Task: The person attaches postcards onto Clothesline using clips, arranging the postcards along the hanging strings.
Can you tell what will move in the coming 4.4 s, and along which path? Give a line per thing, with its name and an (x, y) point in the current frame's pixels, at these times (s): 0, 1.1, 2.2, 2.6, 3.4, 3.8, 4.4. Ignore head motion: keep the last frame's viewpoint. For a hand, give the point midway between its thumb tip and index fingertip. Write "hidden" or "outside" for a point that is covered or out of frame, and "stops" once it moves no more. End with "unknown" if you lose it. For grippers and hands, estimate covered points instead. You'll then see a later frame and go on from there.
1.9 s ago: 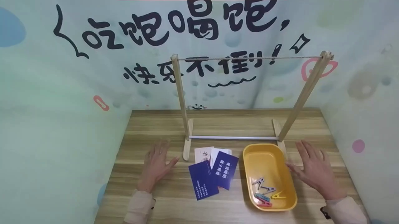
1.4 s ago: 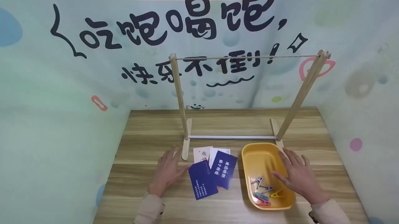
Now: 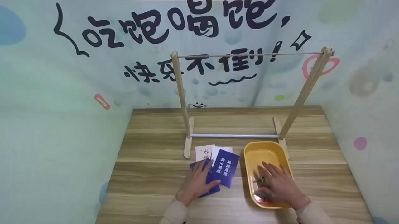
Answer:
gray clip: (259, 180) (259, 180) (257, 180) (256, 179) (255, 175) (252, 171) (248, 156)
left hand: (215, 165) (249, 176) (252, 178) (252, 178) (251, 178) (241, 176) (225, 168)
right hand: (258, 175) (260, 171) (253, 176) (254, 177) (255, 172) (251, 166) (249, 151)

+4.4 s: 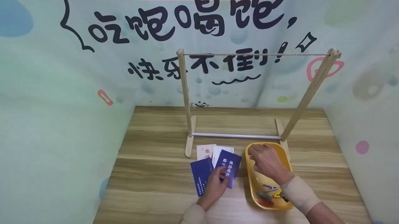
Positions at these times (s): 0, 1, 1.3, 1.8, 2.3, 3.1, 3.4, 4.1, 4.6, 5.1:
navy postcard with large white characters: (228, 168) (228, 168) (228, 168) (227, 167) (227, 168) (223, 162) (219, 157) (203, 129) (200, 106) (197, 90)
gray clip: (251, 156) (242, 148) (243, 148) (242, 148) (242, 151) (242, 149) (238, 145) (230, 110) (218, 81) (211, 60)
left hand: (226, 168) (219, 169) (218, 169) (217, 165) (217, 166) (216, 167) (214, 163) (200, 135) (196, 113) (193, 98)
right hand: (251, 151) (239, 142) (241, 142) (243, 144) (242, 146) (240, 144) (234, 139) (227, 105) (216, 74) (208, 51)

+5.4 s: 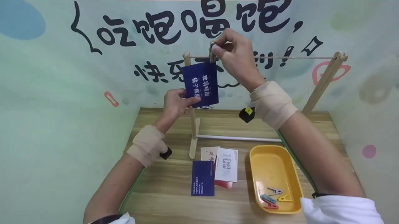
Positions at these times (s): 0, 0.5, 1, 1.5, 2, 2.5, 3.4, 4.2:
gray clip: (213, 53) (208, 50) (206, 57) (205, 54) stops
left hand: (197, 93) (196, 90) (196, 94) (197, 93) (199, 97) (209, 108) (234, 137) (255, 162)
right hand: (212, 42) (206, 38) (204, 46) (207, 44) (215, 46) (229, 64) (251, 114) (264, 139)

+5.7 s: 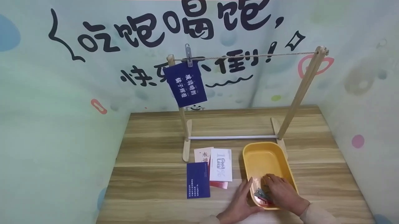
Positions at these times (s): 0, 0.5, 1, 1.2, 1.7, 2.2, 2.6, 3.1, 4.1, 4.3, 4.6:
gray clip: (266, 187) (266, 188) (265, 188) (266, 188) (266, 187) (264, 185) (260, 182) (252, 168) (239, 153) stops
left hand: (257, 188) (257, 188) (256, 188) (256, 188) (257, 188) (254, 186) (249, 182) (236, 172) (218, 165) (217, 166) (215, 166)
right hand: (265, 181) (264, 183) (265, 186) (266, 186) (268, 184) (261, 183) (257, 176) (247, 162) (235, 148) stops

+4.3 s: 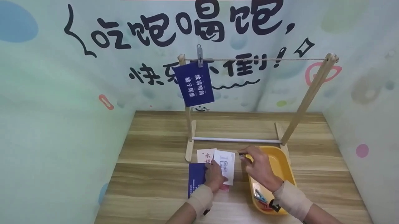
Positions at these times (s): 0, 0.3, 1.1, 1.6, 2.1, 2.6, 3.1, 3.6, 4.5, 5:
white Good Luck postcard: (224, 167) (223, 168) (222, 167) (225, 165) (226, 156) (221, 132) (220, 111) (217, 93) (218, 84) (216, 85)
gray clip: (243, 156) (242, 158) (242, 162) (243, 160) (244, 148) (243, 116) (237, 90) (234, 68) (230, 52) (230, 53)
left hand: (220, 168) (218, 168) (215, 168) (217, 170) (219, 160) (215, 136) (215, 117) (213, 102) (212, 92) (212, 94)
right hand: (239, 150) (239, 153) (238, 156) (240, 156) (241, 142) (240, 110) (236, 83) (234, 59) (230, 40) (229, 41)

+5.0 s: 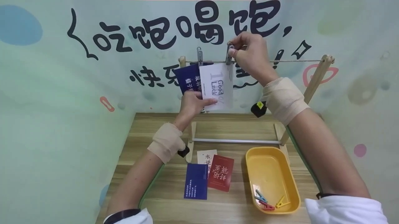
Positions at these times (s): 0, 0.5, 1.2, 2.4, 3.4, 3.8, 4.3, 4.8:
gray clip: (229, 55) (224, 61) stops
left hand: (212, 95) (212, 96) (210, 96) (208, 109) (215, 133) (224, 142) (233, 154) (247, 172)
right hand: (228, 44) (223, 51) (223, 50) (232, 67) (250, 118) (253, 134) (257, 146) (257, 162)

